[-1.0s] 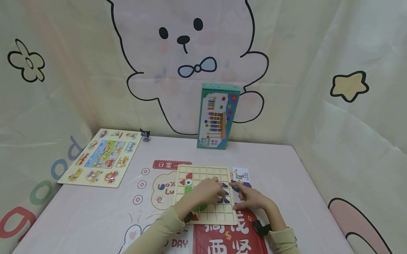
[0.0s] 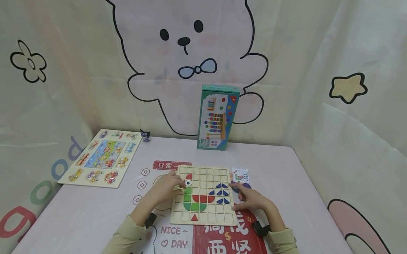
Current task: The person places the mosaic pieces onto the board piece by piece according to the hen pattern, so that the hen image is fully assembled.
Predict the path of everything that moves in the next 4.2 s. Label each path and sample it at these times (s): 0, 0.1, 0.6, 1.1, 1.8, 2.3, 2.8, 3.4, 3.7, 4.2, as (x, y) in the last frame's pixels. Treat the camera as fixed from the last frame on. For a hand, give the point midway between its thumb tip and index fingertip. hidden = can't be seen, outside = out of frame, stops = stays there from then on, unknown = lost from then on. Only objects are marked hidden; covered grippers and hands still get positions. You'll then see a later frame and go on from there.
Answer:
small blue petal-shaped mosaic piece: hidden hidden hidden (162, 187) (174, 187) (190, 191) (204, 197) (219, 203) (224, 205) hidden
left hand: (186, 191) (182, 191) (166, 187) (164, 189) (177, 189) (193, 193) (208, 199) (223, 206) (229, 208) unknown

